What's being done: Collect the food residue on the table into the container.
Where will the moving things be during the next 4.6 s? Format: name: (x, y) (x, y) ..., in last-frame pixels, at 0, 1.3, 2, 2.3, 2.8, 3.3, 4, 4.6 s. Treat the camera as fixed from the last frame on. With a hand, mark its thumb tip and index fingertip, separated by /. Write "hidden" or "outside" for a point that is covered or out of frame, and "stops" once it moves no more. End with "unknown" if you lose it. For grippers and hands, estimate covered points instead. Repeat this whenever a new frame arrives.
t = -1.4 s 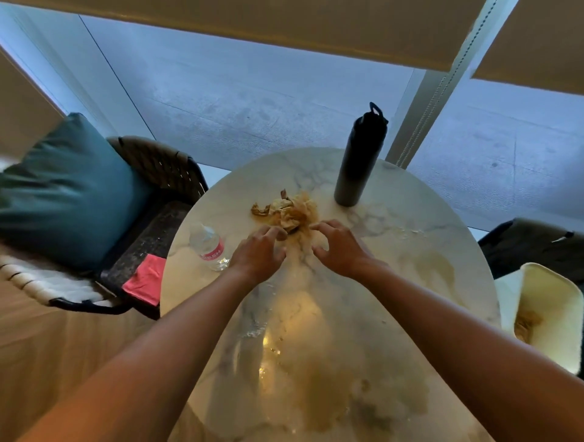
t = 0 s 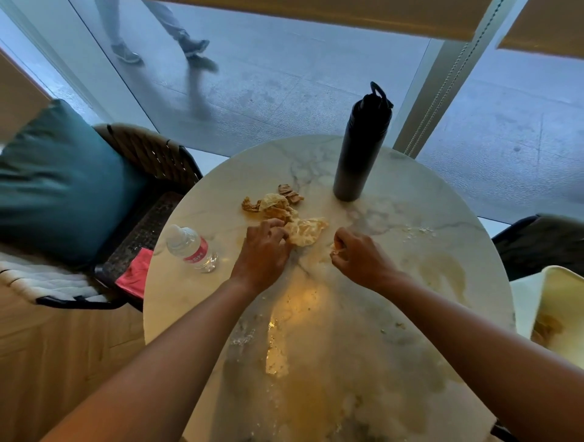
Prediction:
flat pale food scrap: (306, 231) (332, 307) (543, 353) outside hidden hidden hidden hidden
small pale food scrap: (334, 247) (397, 320) outside outside hidden hidden hidden hidden
left hand: (289, 247)/(289, 237) (341, 284)/(332, 276) (524, 348)/(534, 338) outside outside (533, 332)/(528, 314) (332, 304)/(326, 282) (274, 267)/(268, 244)
right hand: (333, 254)/(338, 250) (397, 326)/(392, 315) outside outside outside outside (397, 322)/(401, 292) (309, 264)/(312, 243)

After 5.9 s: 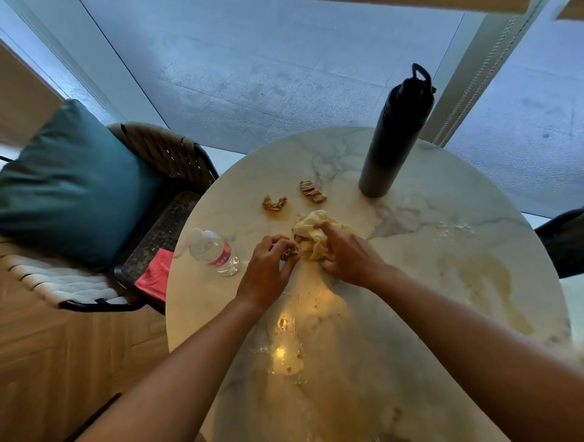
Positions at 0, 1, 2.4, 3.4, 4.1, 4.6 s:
large crumpled pale scrap: (314, 231) (380, 259) outside hidden hidden hidden
small brown food scrap: (289, 250) (309, 266) outside hidden hidden hidden
left hand: (298, 259)/(296, 248) (317, 284)/(315, 273) outside (495, 317)/(486, 293) (323, 281)/(320, 263) (312, 256)/(314, 240)
right hand: (324, 259)/(317, 233) (382, 283)/(384, 275) outside (570, 337)/(560, 300) (360, 281)/(358, 253) (319, 214)/(318, 189)

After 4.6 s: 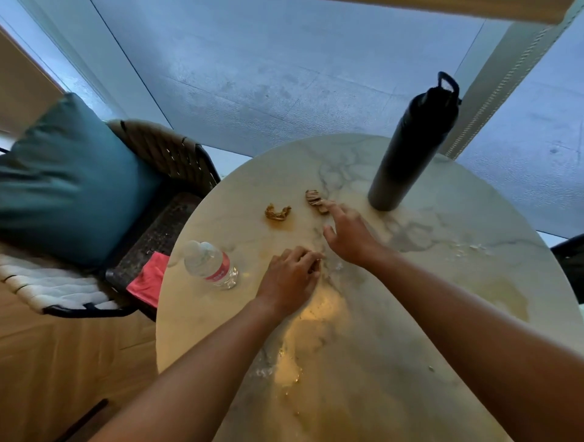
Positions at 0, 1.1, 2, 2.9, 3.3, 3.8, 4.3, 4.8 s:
brown food chunk: (316, 258) (369, 310) outside hidden hidden hidden hidden hidden
striped brown food scrap: (317, 201) (413, 296) outside hidden hidden hidden hidden hidden
left hand: (317, 272)/(319, 255) (375, 317)/(373, 306) outside (562, 378)/(544, 343) (395, 333)/(382, 305) (291, 290)/(282, 268) (280, 288)/(278, 271) (280, 287)/(278, 272)
right hand: (326, 226)/(326, 200) (420, 302)/(415, 300) outside outside (458, 350)/(452, 319) (320, 286)/(318, 265) (287, 224)/(269, 208) (297, 229)/(284, 212)

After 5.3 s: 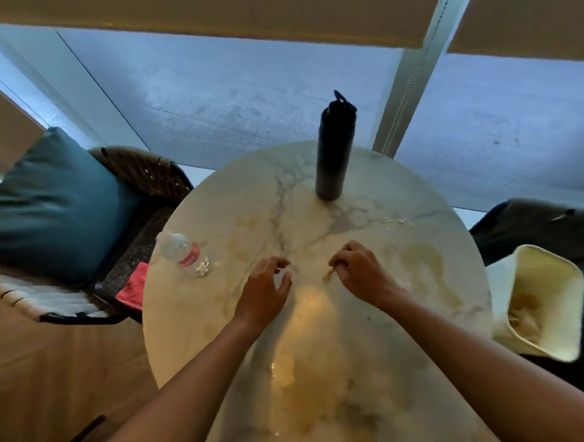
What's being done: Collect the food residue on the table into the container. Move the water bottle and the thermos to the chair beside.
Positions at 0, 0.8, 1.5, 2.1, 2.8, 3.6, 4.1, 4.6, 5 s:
clear plastic water bottle: (185, 253) (185, 253) (185, 253) (185, 253) (185, 253) (186, 252) (150, 225) (90, 195) (124, 210)
curved brown food scrap: (329, 272) outside hidden hidden hidden hidden hidden hidden hidden
left hand: (289, 274)/(288, 264) (482, 317)/(482, 305) (494, 314)/(492, 301) (343, 342)/(338, 323) (134, 367)/(129, 346) (185, 265)/(170, 233) (143, 235)/(140, 211) (82, 203)/(85, 186) (119, 215)/(120, 202)
right hand: (341, 264)/(333, 267) outside (567, 329)/(560, 310) (380, 360)/(388, 313) (186, 384)/(223, 322) (180, 278)/(201, 253) (146, 244)/(165, 226) (89, 213)/(105, 198) (124, 221)/(135, 209)

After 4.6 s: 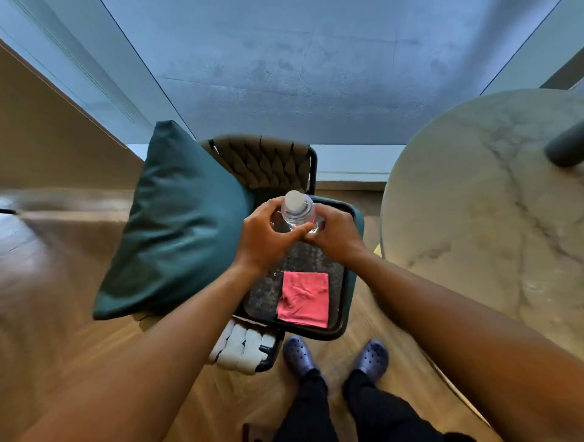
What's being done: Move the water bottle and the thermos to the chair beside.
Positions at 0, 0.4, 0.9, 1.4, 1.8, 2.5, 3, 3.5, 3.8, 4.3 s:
clear plastic water bottle: (299, 212) (281, 217) (278, 223) stops
left hand: (311, 227)/(291, 201) (288, 227)/(275, 209) (286, 232)/(274, 217) (286, 232)/(268, 214) (272, 232)/(253, 219) (427, 199)/(402, 174) outside outside outside outside
right hand: (296, 236)/(302, 211) (280, 231)/(284, 214) (280, 233)/(282, 218) (281, 235)/(287, 216) (287, 234)/(304, 206) (487, 236)/(505, 205) outside outside outside outside

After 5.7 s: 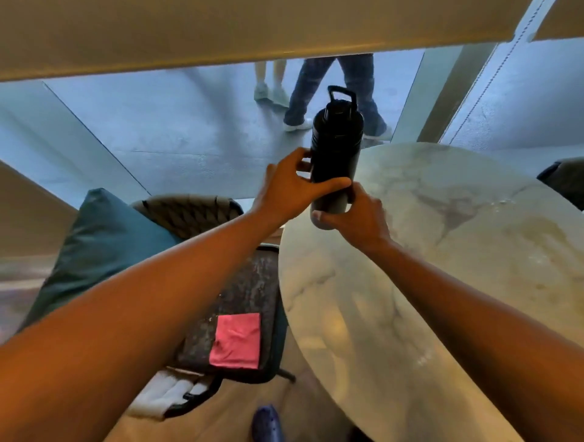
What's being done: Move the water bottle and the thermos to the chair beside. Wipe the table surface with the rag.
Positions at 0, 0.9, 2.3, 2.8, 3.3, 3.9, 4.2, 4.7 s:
black thermos: (335, 159) (227, 249) (240, 266) stops
red rag: (236, 340) (236, 340) (236, 340) (236, 340) (237, 342) (232, 331) (232, 330) (340, 371)
left hand: (345, 178)/(318, 156) (232, 270)/(216, 249) (238, 285)/(227, 268) (222, 339)/(222, 314) (227, 334)/(221, 316) (218, 324)/(218, 319) (223, 312)/(221, 303) (342, 336)/(348, 321)
right hand: (314, 210)/(340, 188) (225, 277)/(239, 259) (237, 294)/(259, 277) (246, 334)/(251, 312) (248, 332)/(250, 324) (243, 319)/(241, 320) (253, 310)/(250, 310) (389, 365)/(384, 362)

